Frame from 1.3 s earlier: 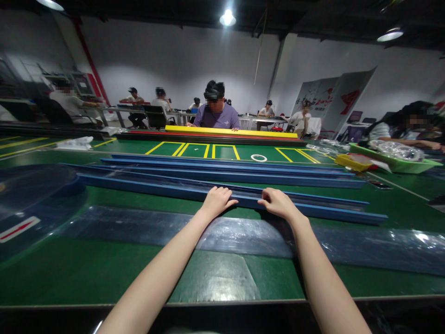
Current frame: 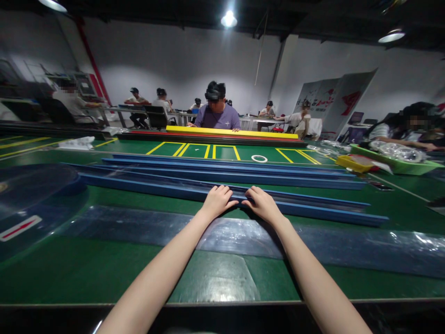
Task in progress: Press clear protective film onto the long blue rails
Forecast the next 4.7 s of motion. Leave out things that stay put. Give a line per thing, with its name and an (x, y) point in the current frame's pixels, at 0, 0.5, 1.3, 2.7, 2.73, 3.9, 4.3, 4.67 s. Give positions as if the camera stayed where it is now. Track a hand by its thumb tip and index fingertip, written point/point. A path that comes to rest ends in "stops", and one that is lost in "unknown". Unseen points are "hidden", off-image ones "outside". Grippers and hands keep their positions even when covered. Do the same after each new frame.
long blue rail with clear film: (235, 197) (237, 197) (241, 197) (241, 197) (241, 197) (247, 198) stops
right hand: (243, 201)/(246, 199) (248, 201)/(251, 201) (262, 201)/(266, 203) (248, 200)/(248, 200) (248, 200)/(248, 199) (262, 202)/(263, 203) (256, 202)/(259, 201) (250, 205)/(250, 200)

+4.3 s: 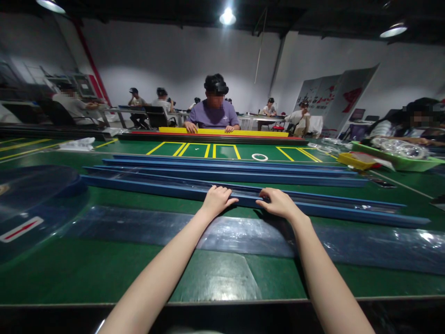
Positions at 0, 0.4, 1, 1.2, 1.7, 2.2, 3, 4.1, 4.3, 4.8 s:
right hand: (257, 201)/(259, 200) (251, 204)/(251, 198) (251, 203)/(250, 198) (251, 203)/(250, 198) (250, 203)/(250, 199) (250, 201)/(249, 199) (250, 200)/(252, 200) (262, 202)/(264, 202) stops

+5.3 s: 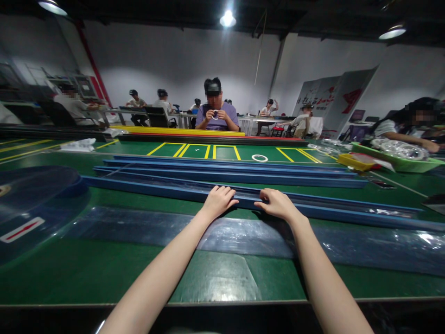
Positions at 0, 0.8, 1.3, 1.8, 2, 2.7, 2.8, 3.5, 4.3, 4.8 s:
right hand: (256, 202)/(261, 202) (254, 202)/(255, 202) (254, 202)/(255, 202) (254, 202)/(255, 202) (255, 201)/(255, 202) (266, 203)/(270, 203) (262, 202)/(268, 203) (251, 201)/(251, 201) stops

